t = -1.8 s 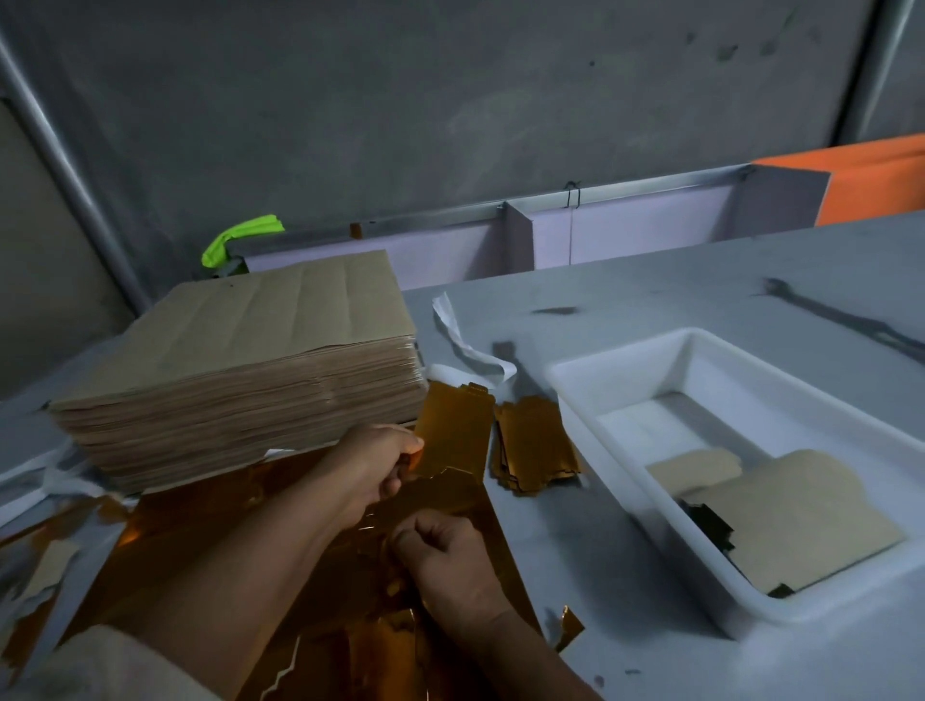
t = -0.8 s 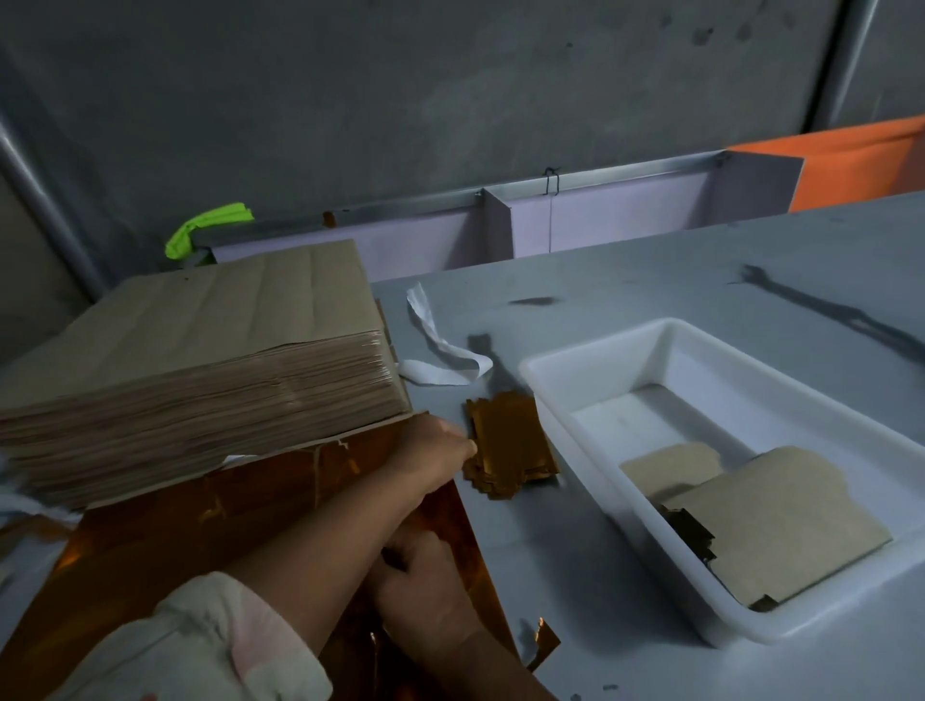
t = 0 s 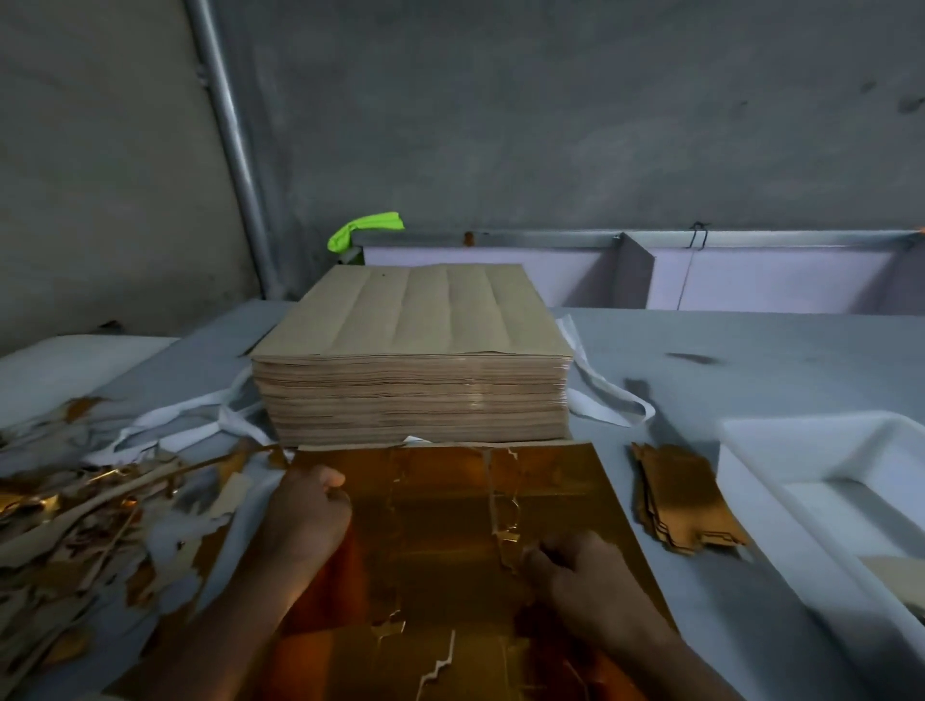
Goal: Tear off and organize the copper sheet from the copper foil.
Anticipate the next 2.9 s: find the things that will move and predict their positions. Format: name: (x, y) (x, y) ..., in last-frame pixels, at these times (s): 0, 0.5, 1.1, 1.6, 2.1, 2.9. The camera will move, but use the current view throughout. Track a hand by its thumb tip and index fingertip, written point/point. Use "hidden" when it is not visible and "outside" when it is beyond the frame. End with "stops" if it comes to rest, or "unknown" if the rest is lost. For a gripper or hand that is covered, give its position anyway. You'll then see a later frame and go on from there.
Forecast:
small copper foil piece: hidden hidden hidden hidden (334, 465) (353, 468)
large die-cut copper foil sheet: (455, 581) (435, 573) (431, 571) (429, 557) stops
left hand: (342, 487)/(342, 469) (349, 491)/(318, 463) (347, 489)/(307, 460) (347, 488)/(306, 458) (346, 484)/(302, 456) (369, 490)/(294, 465)
right hand: (519, 546)/(520, 576) (400, 487)/(413, 466) (365, 473)/(400, 463) (375, 452)/(377, 452) (370, 451)/(374, 454) (396, 447)/(396, 454)

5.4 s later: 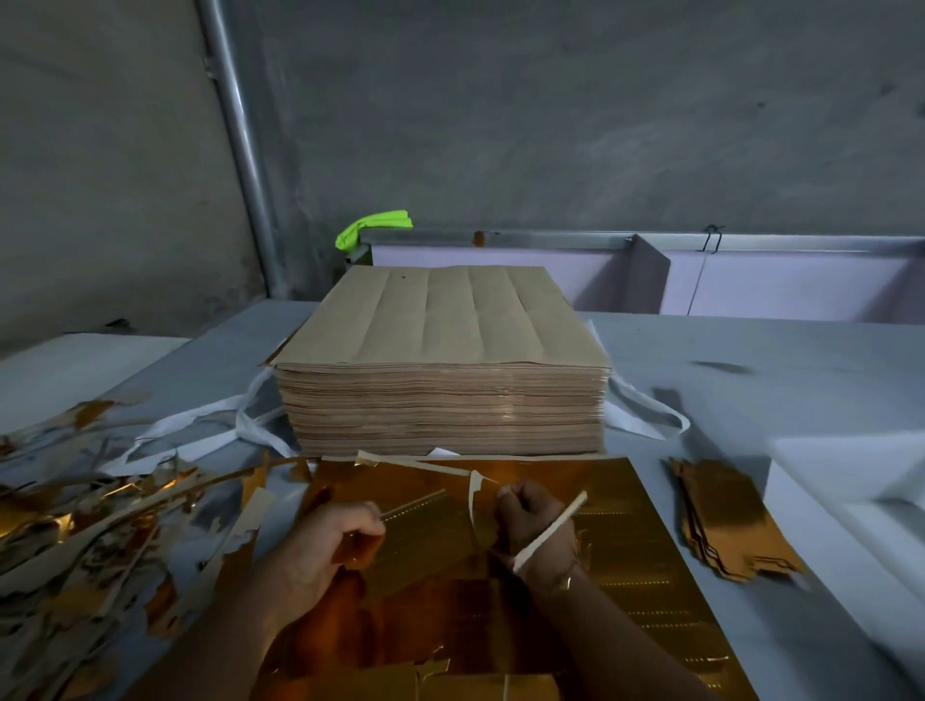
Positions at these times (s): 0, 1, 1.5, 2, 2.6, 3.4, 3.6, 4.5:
small copper foil piece: (416, 542) (528, 481) (646, 474) hidden hidden (736, 517) stops
large die-cut copper foil sheet: (499, 600) (526, 605) (523, 596) hidden hidden (489, 606) (489, 606) (468, 602)
left hand: (390, 532)/(380, 532) (489, 496)/(490, 491) (607, 481)/(612, 477) unknown
right hand: (498, 487)/(494, 504) (516, 554)/(510, 529) (529, 564)/(525, 519) unknown

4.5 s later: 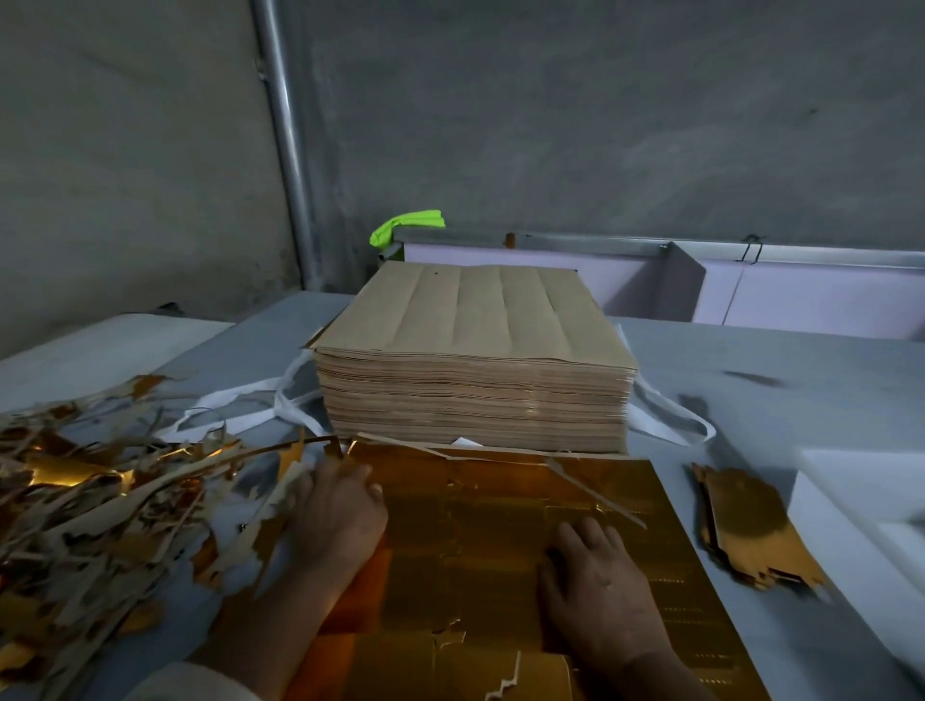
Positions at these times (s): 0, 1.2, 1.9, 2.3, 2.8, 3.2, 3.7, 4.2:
small copper foil piece: hidden hidden (464, 492) (514, 496) (530, 501) (548, 503) stops
large die-cut copper foil sheet: (484, 585) (490, 589) (483, 588) (502, 585) (507, 585) (514, 585) (505, 576) (510, 575)
left hand: (377, 480)/(367, 466) (421, 462)/(426, 467) (399, 455)/(405, 488) (447, 465)/(452, 487) (461, 480)/(463, 500) (460, 480)/(459, 494) (478, 459)/(469, 471) (486, 459)/(487, 486)
right hand: (528, 550)/(534, 541) (530, 523)/(531, 537) (510, 514)/(507, 531) (566, 504)/(570, 528) (582, 508)/(583, 534) (604, 501)/(600, 529) (600, 497)/(596, 523) (591, 499)/(594, 524)

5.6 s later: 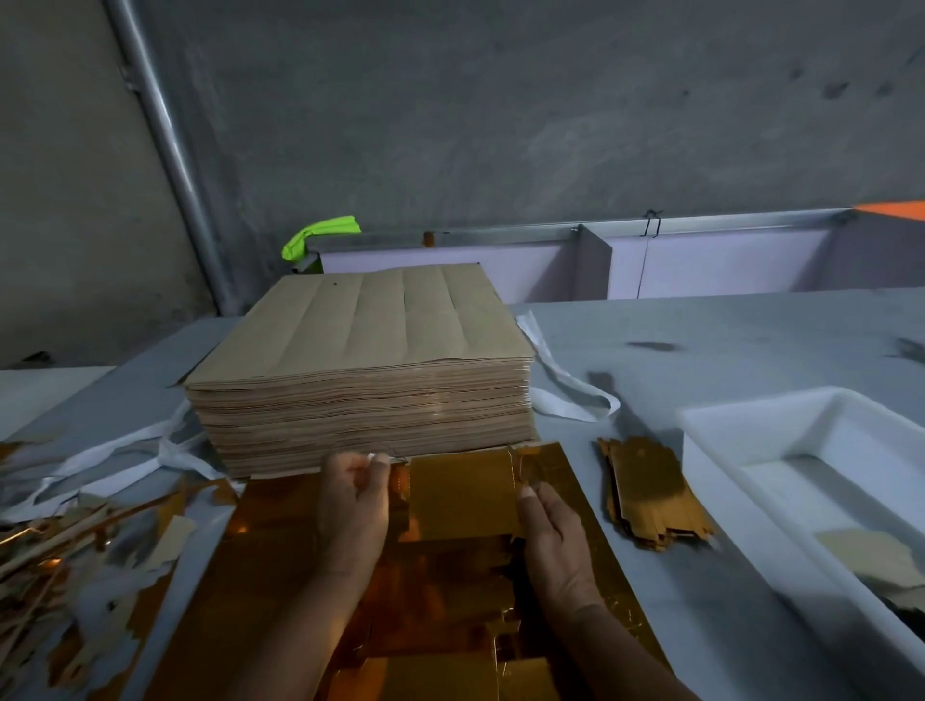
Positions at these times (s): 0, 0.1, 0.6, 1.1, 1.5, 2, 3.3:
small copper foil piece: (460, 496) (460, 496) (452, 504) (434, 487) (433, 487) (424, 477) (531, 449)
left hand: (382, 453)/(372, 458) (403, 459)/(390, 465) (408, 472)/(412, 467) (383, 462)/(384, 453) (386, 459)/(389, 452) (372, 453)/(374, 446) (499, 446)/(505, 446)
right hand: (523, 481)/(503, 502) (523, 481)/(503, 502) (519, 485)/(511, 505) (518, 491)/(508, 508) (484, 513)/(493, 490) (491, 530)/(489, 492) (484, 513)/(482, 502)

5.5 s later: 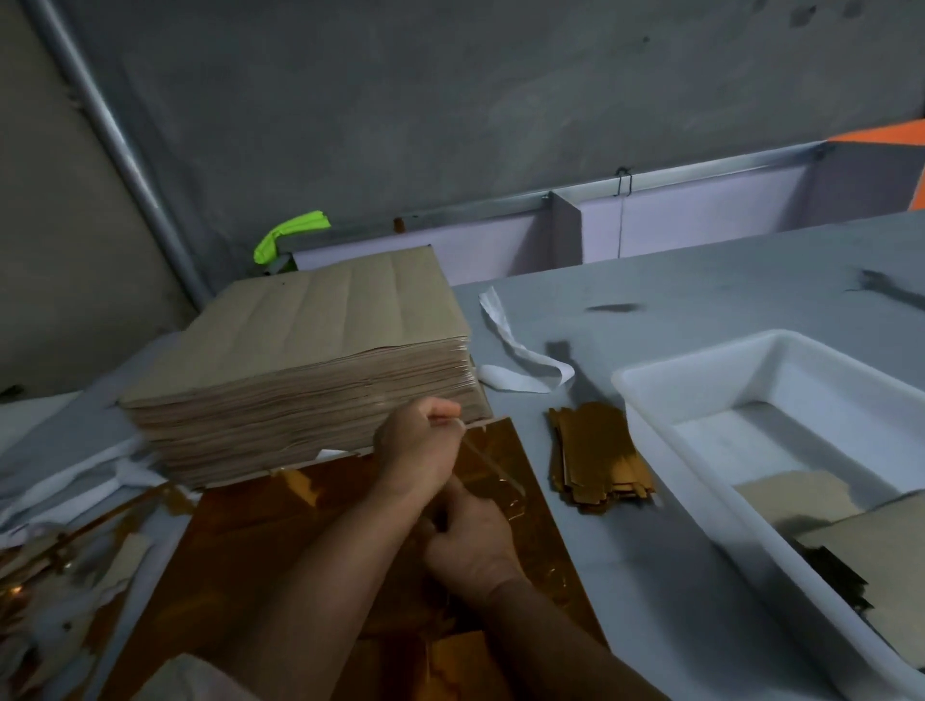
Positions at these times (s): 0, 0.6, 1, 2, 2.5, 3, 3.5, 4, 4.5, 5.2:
small copper foil piece: hidden (369, 553) (380, 550) (382, 521) (397, 522) (402, 521) (399, 493) (408, 477) (413, 479) (384, 468)
large die-cut copper foil sheet: hidden (360, 621) (369, 613) (362, 593) (369, 595) (376, 592) (371, 585) (371, 576) (371, 577) (369, 584)

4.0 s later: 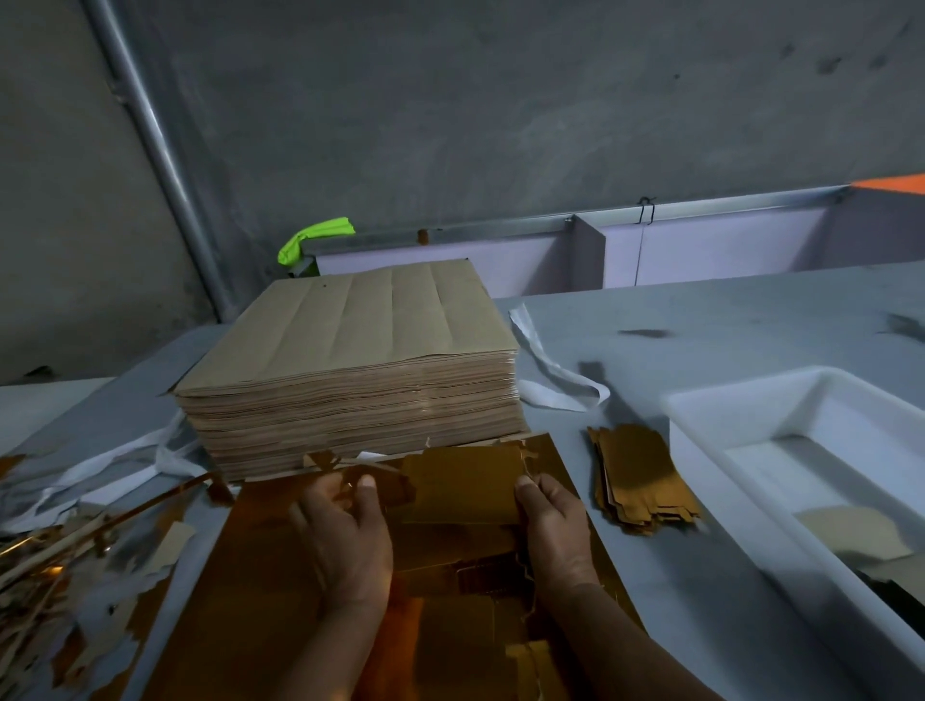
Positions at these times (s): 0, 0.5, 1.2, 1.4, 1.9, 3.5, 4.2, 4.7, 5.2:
small copper foil piece: (457, 484) (461, 486) (432, 474) (430, 472) (448, 478) hidden hidden (640, 470) (640, 470)
large die-cut copper foil sheet: (419, 581) (421, 582) (417, 589) (416, 588) (417, 586) hidden hidden hidden (402, 621)
left hand: (365, 474)/(338, 469) (418, 473)/(414, 475) (388, 465)/(385, 468) (382, 463)/(383, 467) (398, 464)/(396, 456) unknown

